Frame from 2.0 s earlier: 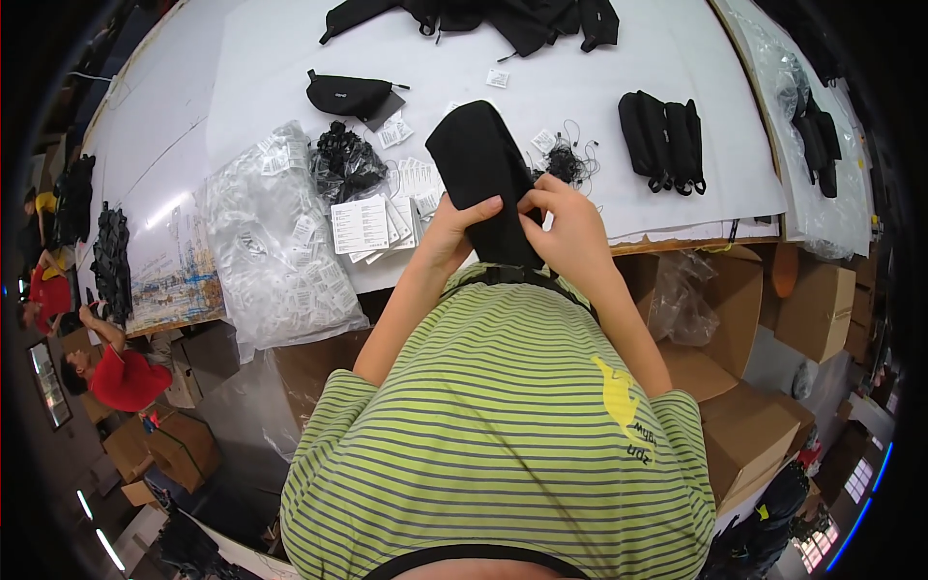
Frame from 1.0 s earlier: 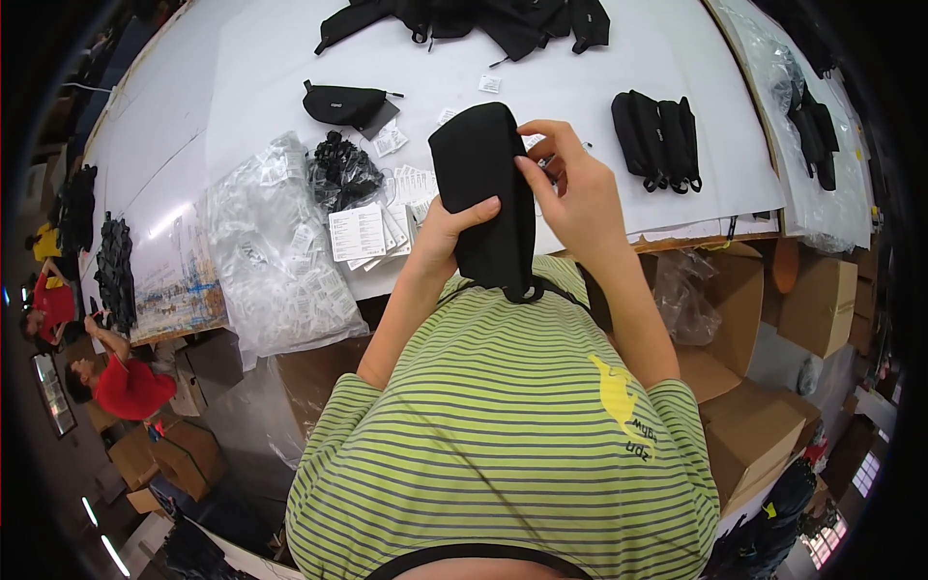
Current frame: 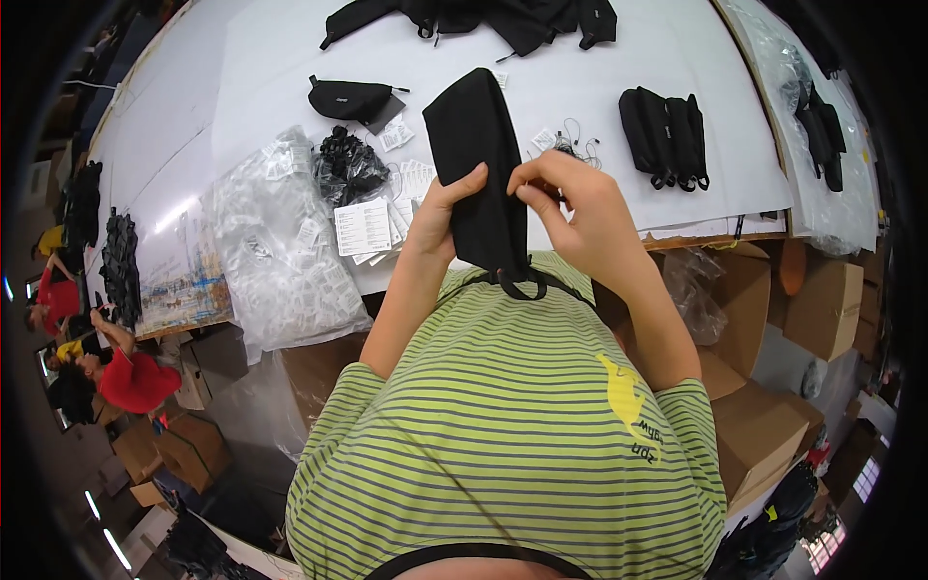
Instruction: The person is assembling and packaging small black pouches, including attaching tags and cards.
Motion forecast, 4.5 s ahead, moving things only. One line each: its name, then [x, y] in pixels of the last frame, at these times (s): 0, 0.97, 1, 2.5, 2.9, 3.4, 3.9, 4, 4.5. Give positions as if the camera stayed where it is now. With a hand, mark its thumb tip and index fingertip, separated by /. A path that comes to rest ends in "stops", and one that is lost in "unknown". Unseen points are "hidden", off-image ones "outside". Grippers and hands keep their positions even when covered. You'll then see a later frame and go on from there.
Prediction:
black zip pouch: [480, 171] [439, 147] [439, 146] [533, 179] [587, 218] [721, 147] [707, 140] stops
left hand: [477, 165]/[491, 159] [429, 139]/[444, 128] [429, 140]/[444, 129] [498, 177]/[510, 174] [554, 206]/[560, 189] [545, 174]/[545, 175] [545, 227]/[532, 216] [550, 225]/[538, 219] [401, 229]/[381, 230]
right hand: [529, 197]/[526, 192] [519, 250]/[528, 247] [520, 251]/[529, 249] [549, 228]/[541, 188] [621, 232]/[612, 204] [737, 173]/[732, 169] [712, 168]/[726, 156] [714, 168]/[722, 157] [579, 216]/[586, 212]

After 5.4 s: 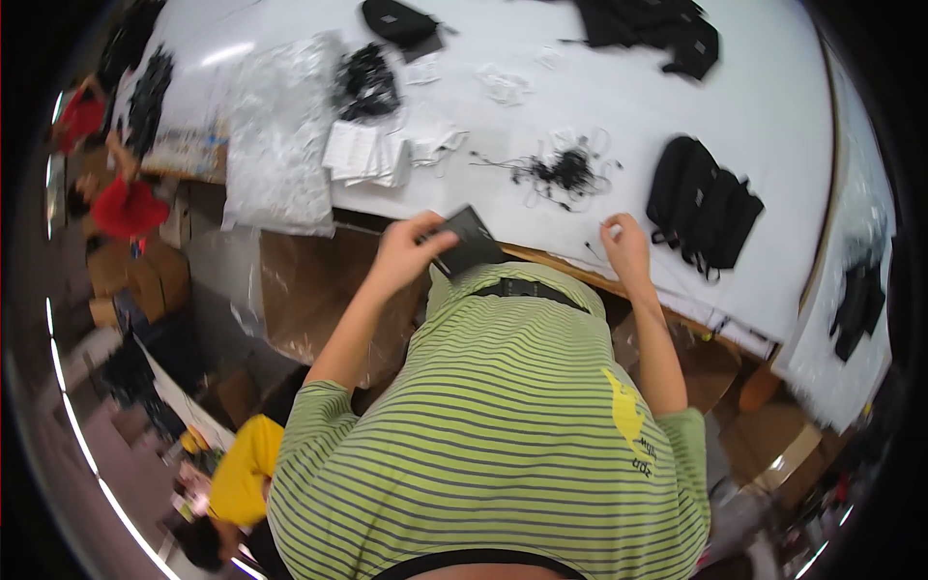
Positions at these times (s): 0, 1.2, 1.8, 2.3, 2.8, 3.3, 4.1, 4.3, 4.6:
black and white hang tag: [464, 242] [494, 237] [511, 213] [521, 212] [523, 202] [538, 214] [538, 250] [533, 247] [547, 223]
black tag string: [596, 238] [549, 235] [552, 205] [554, 191] [546, 175] [561, 197] [560, 203] [552, 205] [575, 193]
left hand: [448, 231]/[446, 223] [498, 246]/[517, 219] [517, 219]/[534, 195] [538, 190]/[543, 188] [530, 179]/[533, 174] [540, 207]/[553, 190] [543, 214]/[554, 208] [545, 209]/[549, 207] [522, 119]/[523, 106]
right hand: [606, 229]/[611, 228] [535, 232]/[541, 230] [547, 203]/[552, 206] [545, 199]/[555, 208] [553, 189]/[552, 193] [566, 215]/[565, 223] [562, 217]/[563, 222] [557, 211]/[557, 219] [581, 192]/[572, 203]

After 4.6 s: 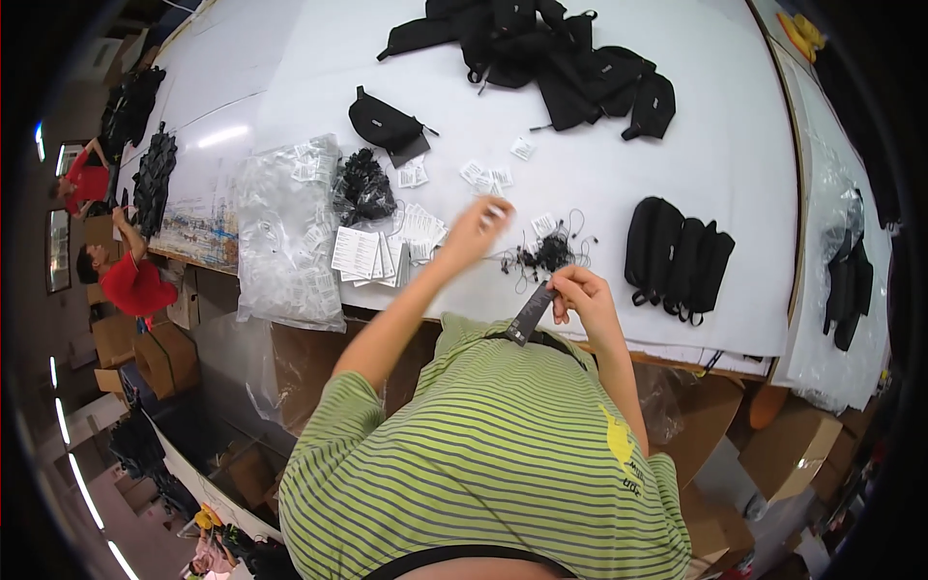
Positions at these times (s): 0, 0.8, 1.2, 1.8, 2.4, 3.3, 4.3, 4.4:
black zip pouch: [384, 123] [484, 219] [468, 214] [469, 261] [470, 275] [491, 305] [487, 348] [492, 344]
black and white hang tag: [531, 313] [578, 289] [561, 305] [486, 315] [510, 293] [515, 280] [561, 356] [571, 351]
black tag string: [552, 281] [601, 293] [550, 294] [476, 296] [511, 292] [508, 294] [588, 367] [596, 367]
left hand: [500, 217]/[498, 204] [476, 222]/[469, 198] [500, 268]/[506, 255] [466, 301]/[464, 296] [495, 302]/[494, 298] [505, 296]/[496, 291] [466, 350]/[467, 336] [466, 347]/[463, 333]
right hand: [557, 280]/[551, 290] [608, 285]/[597, 290] [567, 294]/[562, 295] [486, 303]/[487, 296] [523, 284]/[527, 287] [511, 291]/[518, 298] [615, 351]/[604, 356] [623, 353]/[611, 358]

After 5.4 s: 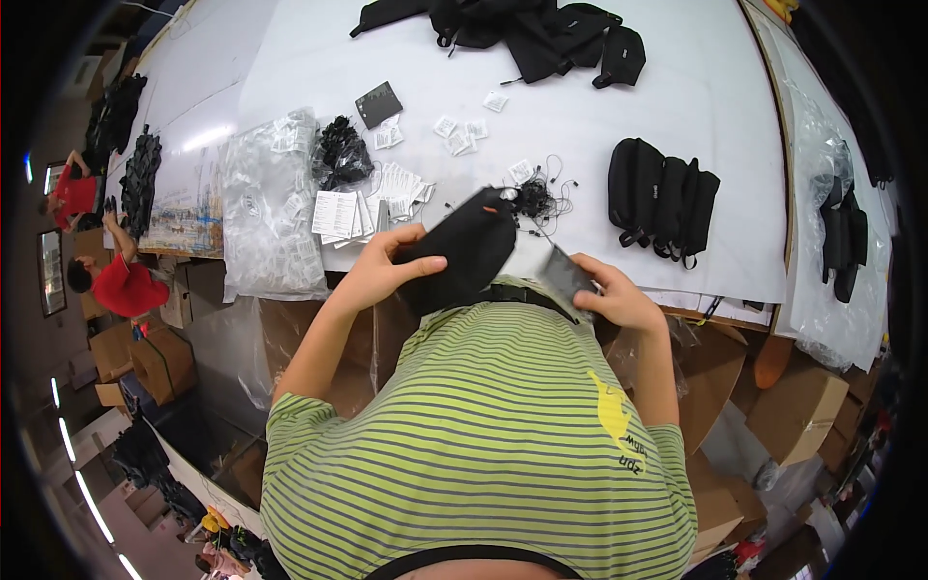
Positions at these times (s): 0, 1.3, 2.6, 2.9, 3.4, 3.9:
black zip pouch: [458, 252] [503, 268] [517, 185] [497, 163] [508, 166] [532, 211]
black and white hang tag: [560, 277] [603, 190] hidden hidden hidden hidden
left hand: [443, 269]/[427, 264] [477, 287]/[466, 266] [491, 162]/[467, 119] [490, 166]/[501, 156] [506, 173]/[515, 158] [530, 183]/[534, 177]
right hand: [566, 298]/[553, 271] [609, 183]/[609, 205] [546, 227]/[558, 220] [530, 214]/[547, 200] [547, 213]/[556, 190] [587, 154]/[574, 142]

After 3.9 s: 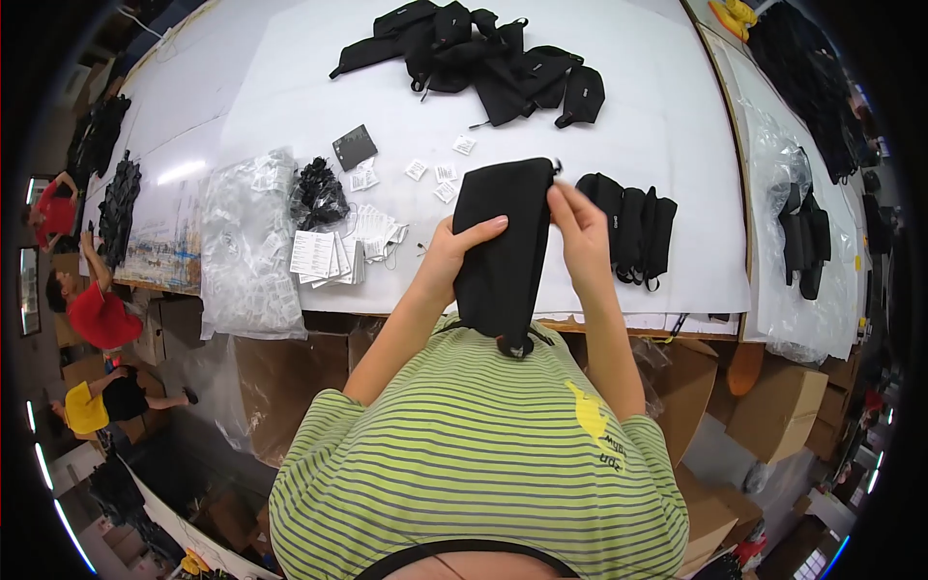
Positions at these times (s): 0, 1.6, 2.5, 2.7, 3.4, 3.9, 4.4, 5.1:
black zip pouch: [502, 246] [440, 221] [479, 220] [469, 247] [497, 244] [507, 236] [487, 241] [542, 246]
left hand: [500, 220]/[502, 215] [433, 183]/[446, 184] [416, 211]/[399, 189] [430, 240]/[414, 199] [444, 254]/[420, 205] [376, 223]/[362, 178] [447, 222]/[443, 212] [491, 240]/[482, 205]
right hand: [550, 191]/[538, 181] [493, 305]/[501, 297] [524, 254]/[526, 215] [549, 243]/[548, 206] [559, 219]/[551, 223] [575, 217]/[560, 219] [572, 219]/[546, 215] [597, 252]/[601, 231]

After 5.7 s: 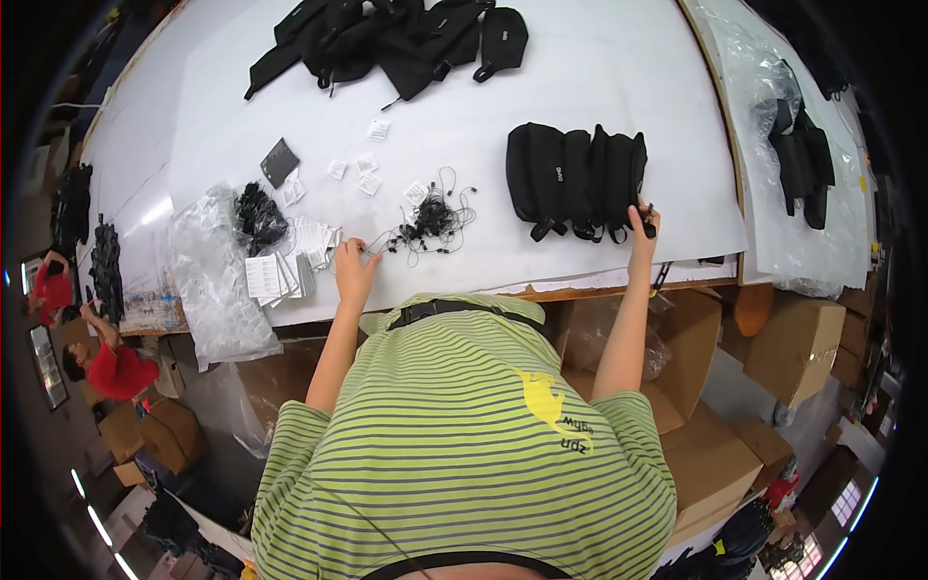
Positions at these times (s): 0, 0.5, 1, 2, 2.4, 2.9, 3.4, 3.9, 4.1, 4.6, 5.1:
black and white hang tag: [264, 275] [264, 275] [264, 275] [254, 259] [313, 272] [370, 272] [423, 174] [478, 155] [476, 169] [460, 210] [416, 266]
black tag string: [378, 241] [376, 246] [380, 255] [377, 222] [335, 251] [383, 235] [435, 177] [488, 160] [486, 177] [469, 221] [419, 255]
bunch of black pouches: [360, 48] [360, 48] [360, 48] [360, 48] [360, 48] [360, 48] [360, 48] [372, 50] [372, 91] [366, 181] [351, 196]
black zip pouch: hidden hidden hidden hidden hidden [349, 27] [349, 27] [369, 32] [375, 72] [401, 168] [417, 202]
left hand: [377, 255]/[360, 245] [373, 254]/[361, 252] [381, 260]/[374, 259] [269, 257]/[251, 248] [326, 269]/[318, 253] [362, 238]/[376, 238] [391, 86]/[373, 86] [365, 54]/[346, 45] [359, 98]/[341, 86] [353, 212]/[344, 203] [412, 259]/[417, 254]
right hand: [633, 209]/[640, 207] [637, 209]/[649, 206] [393, 256]/[386, 242] [378, 231]/[383, 230] [345, 252]/[349, 246] [392, 240]/[397, 235] [444, 178]/[449, 186] [492, 162]/[494, 168] [487, 178]/[489, 184] [471, 221]/[474, 225] [427, 254]/[434, 253]

